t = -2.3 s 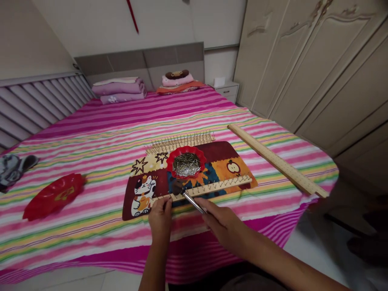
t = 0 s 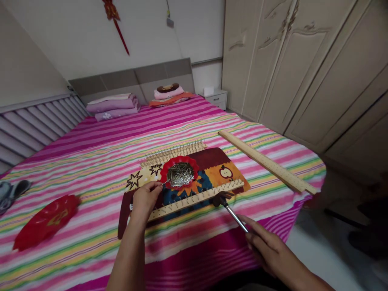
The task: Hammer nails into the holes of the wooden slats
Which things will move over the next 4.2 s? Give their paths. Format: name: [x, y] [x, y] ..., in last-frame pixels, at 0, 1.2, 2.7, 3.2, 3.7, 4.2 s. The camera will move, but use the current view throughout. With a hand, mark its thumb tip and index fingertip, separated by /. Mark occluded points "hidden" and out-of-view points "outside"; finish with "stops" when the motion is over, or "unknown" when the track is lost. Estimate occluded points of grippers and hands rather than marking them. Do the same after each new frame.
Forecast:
claw hammer: [239, 221] [236, 224] [185, 220] [234, 220] [235, 219] [233, 223]
metal nail: [165, 183] [158, 213] [159, 213] hidden hidden hidden
metal nail: hidden hidden hidden hidden [179, 181] [158, 193]
left hand: [160, 187]/[162, 187] [157, 214]/[157, 217] [159, 216]/[160, 216] [176, 185]/[178, 184] [177, 183]/[179, 184] [153, 190]/[150, 188]
right hand: [246, 230]/[234, 215] [241, 234]/[232, 218] [191, 228]/[178, 216] [241, 229]/[229, 214] [242, 227]/[229, 213] [239, 230]/[229, 216]

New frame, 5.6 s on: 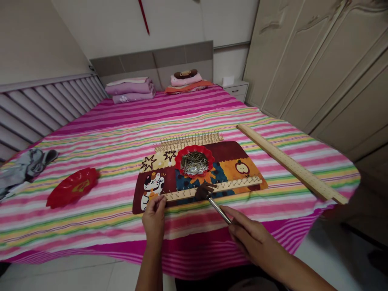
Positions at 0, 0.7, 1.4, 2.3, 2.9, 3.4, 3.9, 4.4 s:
claw hammer: [222, 213] [179, 209] [251, 218] [253, 219] [254, 224] [246, 227] [246, 228] [217, 220]
metal nail: hidden hidden hidden [185, 166] [160, 193] [155, 199] [156, 198] [159, 198]
left hand: [164, 198]/[163, 197] [165, 202]/[166, 201] [181, 179]/[182, 178] [184, 166]/[185, 168] [157, 194]/[154, 185] [154, 201]/[152, 198] [158, 199]/[156, 197] [160, 200]/[160, 198]
right hand: [230, 223]/[218, 207] [185, 214]/[170, 201] [261, 228]/[243, 212] [262, 228]/[246, 213] [262, 234]/[249, 217] [257, 237]/[245, 220] [255, 239]/[242, 223] [224, 231]/[211, 213]

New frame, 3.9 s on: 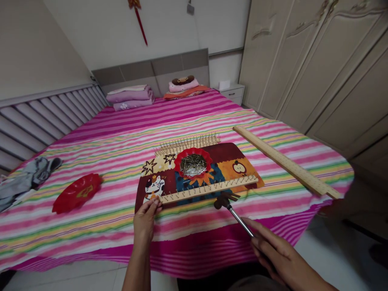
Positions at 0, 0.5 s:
claw hammer: [242, 224] [215, 217]
right hand: [250, 233]/[239, 220] [221, 226]/[209, 211]

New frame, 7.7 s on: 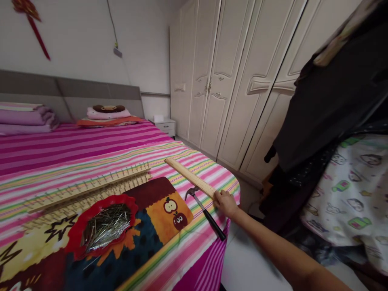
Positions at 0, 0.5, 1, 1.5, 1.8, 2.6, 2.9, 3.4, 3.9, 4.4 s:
wooden slat with empty holes: [195, 180] [195, 180] outside outside outside outside [93, 288] [102, 290] outside outside
right hand: [215, 200]/[215, 194] [219, 199]/[218, 201] [171, 258]/[163, 253] [159, 263]/[154, 256] [158, 252]/[154, 259] [153, 243]/[154, 251] [161, 248]/[157, 247] [164, 262]/[159, 260] outside/[176, 290] outside

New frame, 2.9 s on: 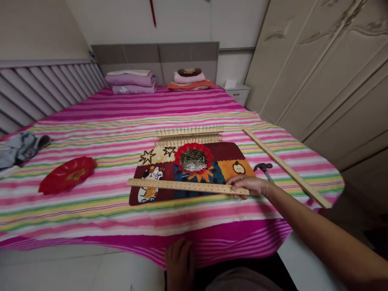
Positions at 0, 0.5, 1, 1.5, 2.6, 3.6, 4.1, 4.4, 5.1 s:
wooden slat with empty holes: [188, 187] [192, 191] [195, 215] [195, 230] [196, 247] [191, 214] [186, 186] [189, 184] [190, 186]
left hand: [188, 250]/[190, 242] [189, 248]/[190, 240] [173, 212]/[175, 213] [179, 221]/[178, 218] [161, 226]/[159, 219] [178, 213]/[178, 212] [176, 192]/[177, 197] [179, 189]/[175, 184] [177, 192]/[175, 187]
right hand: [233, 190]/[227, 188] [234, 199]/[228, 196] [250, 230]/[239, 222] [261, 240]/[251, 233] [286, 231]/[286, 210] [260, 198]/[262, 199] [242, 183]/[239, 178] [248, 188]/[245, 182] [246, 184]/[243, 184]

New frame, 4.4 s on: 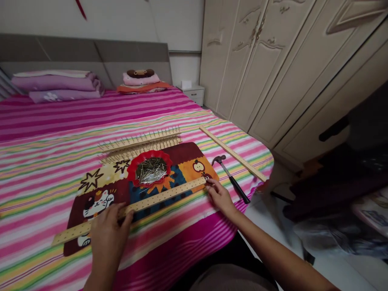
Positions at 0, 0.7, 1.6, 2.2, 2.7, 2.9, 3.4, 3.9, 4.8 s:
claw hammer: [230, 176] [230, 176] [230, 176] [228, 176] [227, 175] [228, 175] [231, 175] [249, 177] [244, 188]
wooden slat with empty holes: [142, 205] [147, 205] [151, 202] stops
metal nail: hidden hidden hidden hidden hidden hidden [170, 167] [190, 177] [199, 178]
right hand: [207, 186]/[205, 180] [205, 183]/[203, 183] [212, 184]/[209, 182] [228, 182]/[228, 179] [227, 180]/[227, 179] [227, 180]/[228, 178] [230, 180]/[230, 180] [244, 183]/[244, 181] [241, 194]/[238, 194]

